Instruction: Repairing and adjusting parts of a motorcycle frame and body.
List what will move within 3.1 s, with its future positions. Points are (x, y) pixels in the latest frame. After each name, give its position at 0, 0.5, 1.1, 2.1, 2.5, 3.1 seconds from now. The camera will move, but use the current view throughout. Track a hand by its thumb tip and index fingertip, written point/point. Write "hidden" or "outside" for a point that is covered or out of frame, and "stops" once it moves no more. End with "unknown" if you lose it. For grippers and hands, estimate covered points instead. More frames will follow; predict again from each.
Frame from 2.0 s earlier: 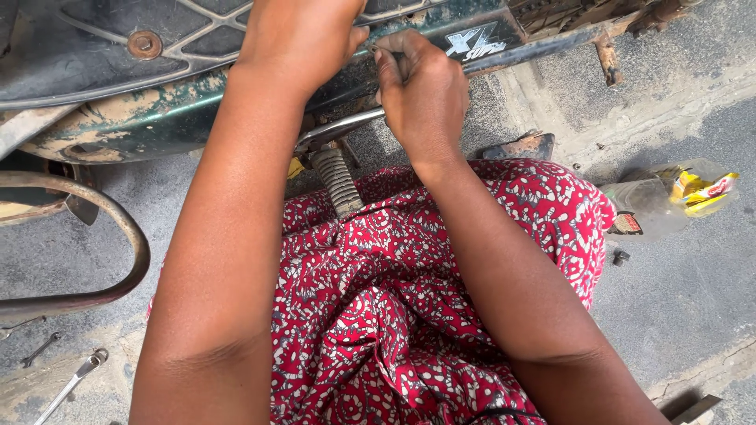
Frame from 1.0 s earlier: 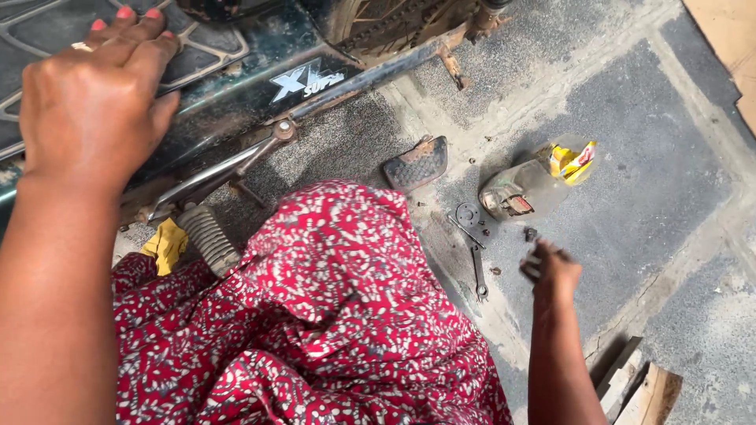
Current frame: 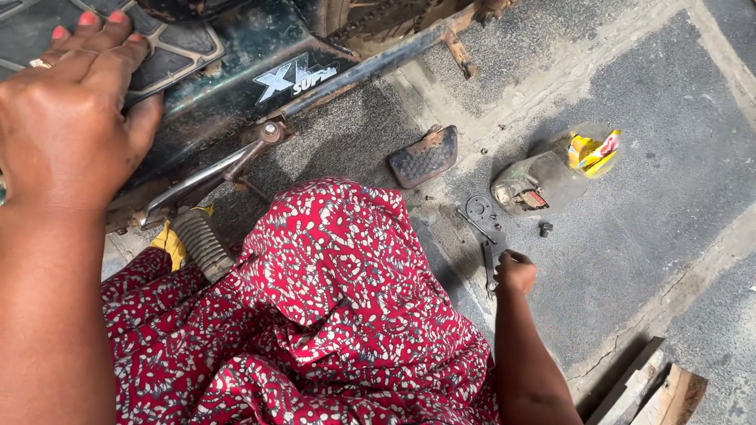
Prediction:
left hand: (129, 110)/(126, 61) (152, 93)/(132, 30) (166, 99)/(117, 26) unknown
right hand: (504, 255)/(506, 253) (492, 274)/(505, 275) (489, 272)/(513, 272) (488, 263)/(492, 261) (492, 224)/(502, 215) (497, 242)/(501, 237)

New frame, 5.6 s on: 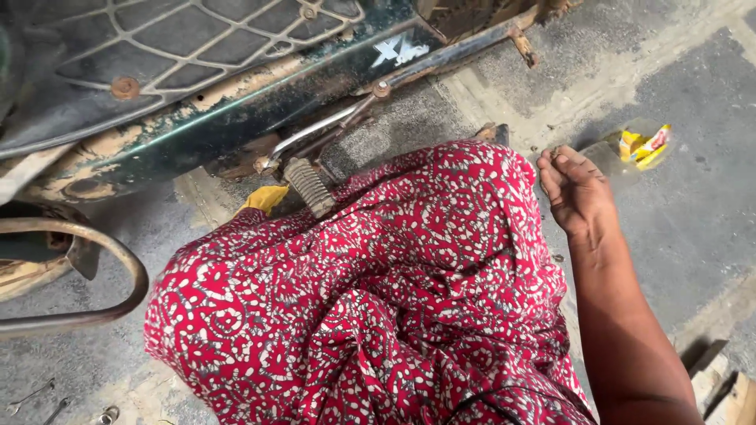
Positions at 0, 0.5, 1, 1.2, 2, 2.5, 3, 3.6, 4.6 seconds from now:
small metal bolt: (550, 155) (549, 151) (552, 145) (555, 120) (205, 14) (140, 23) hidden hidden hidden
right hand: (562, 156)/(559, 149) (562, 154)/(559, 145) (564, 150)/(561, 142) (565, 124)/(563, 116) (224, 11)/(210, 3) (139, 3)/(138, 12) (89, 10)/(82, 3) (85, 9)/(84, 1) (97, 12)/(83, 1)

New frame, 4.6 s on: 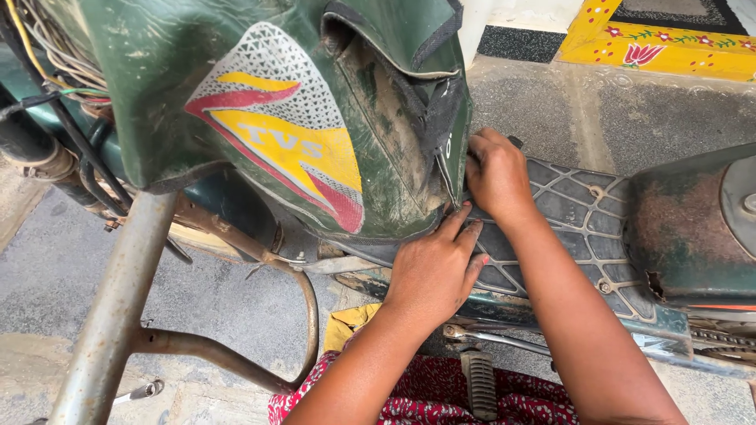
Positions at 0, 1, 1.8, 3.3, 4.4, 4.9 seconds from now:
left hand: (484, 261)/(473, 225) (485, 303)/(477, 229) (486, 302)/(478, 227) (477, 296)/(480, 236) (488, 301)/(485, 237) (487, 294)/(484, 245)

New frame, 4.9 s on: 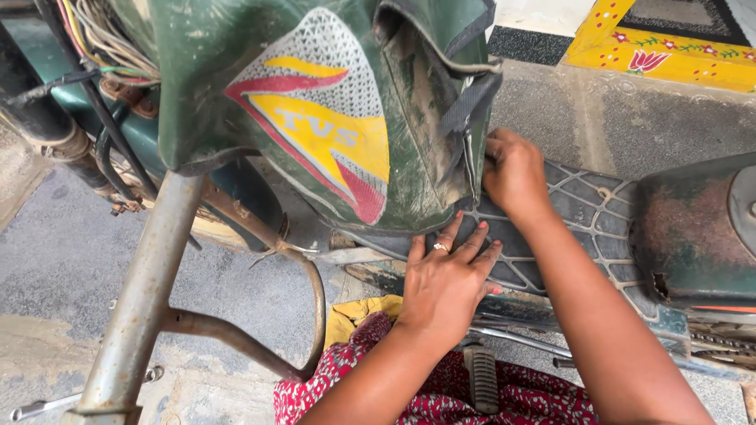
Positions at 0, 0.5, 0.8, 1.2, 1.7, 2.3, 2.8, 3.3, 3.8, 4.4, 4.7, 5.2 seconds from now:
right hand: (487, 161)/(481, 153) (490, 159)/(483, 151) (490, 162)/(485, 155) (493, 163)/(486, 156) (492, 163)/(483, 154) (489, 163)/(490, 153) (489, 165)/(493, 158) (487, 164)/(488, 151) (486, 167)/(489, 156) (491, 150)/(490, 139) (486, 153)/(484, 143) (488, 156)/(485, 146)

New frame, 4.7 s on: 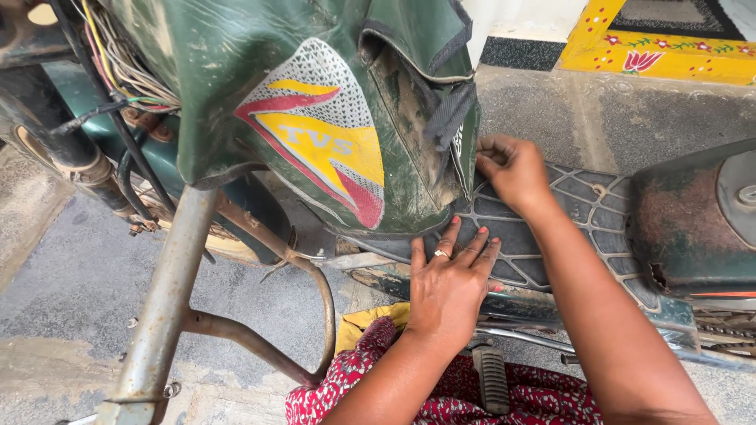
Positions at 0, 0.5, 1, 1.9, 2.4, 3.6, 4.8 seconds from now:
left hand: (499, 287)/(494, 241) (500, 287)/(493, 242) (500, 289)/(494, 243) (495, 290)/(492, 249) (497, 289)/(492, 250) (500, 291)/(500, 250) (521, 267)/(522, 254)
right hand: (477, 159)/(474, 150) (478, 162)/(475, 152) (481, 161)/(474, 152) (471, 167)/(473, 161) (476, 161)/(478, 154) (475, 179)/(478, 166) (519, 279)/(524, 265)

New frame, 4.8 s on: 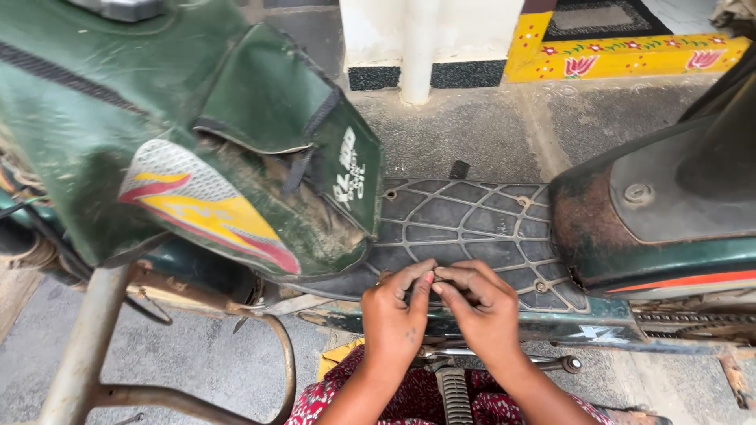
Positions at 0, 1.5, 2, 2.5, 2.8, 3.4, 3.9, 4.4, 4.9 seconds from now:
small rusty bolt: (435, 273) (486, 268) (484, 258) (487, 254) (488, 248) (496, 244) (501, 242) (489, 234) (514, 195)
left hand: (429, 275)/(431, 263) (497, 189)/(480, 183) stops
right hand: (438, 286)/(440, 273) (482, 269)/(496, 258) (482, 259)/(498, 248) (488, 254)/(501, 245) (489, 250)/(500, 243) (495, 247)/(504, 240) (499, 247)/(512, 240) (490, 242)/(497, 235) (526, 193)/(522, 185)

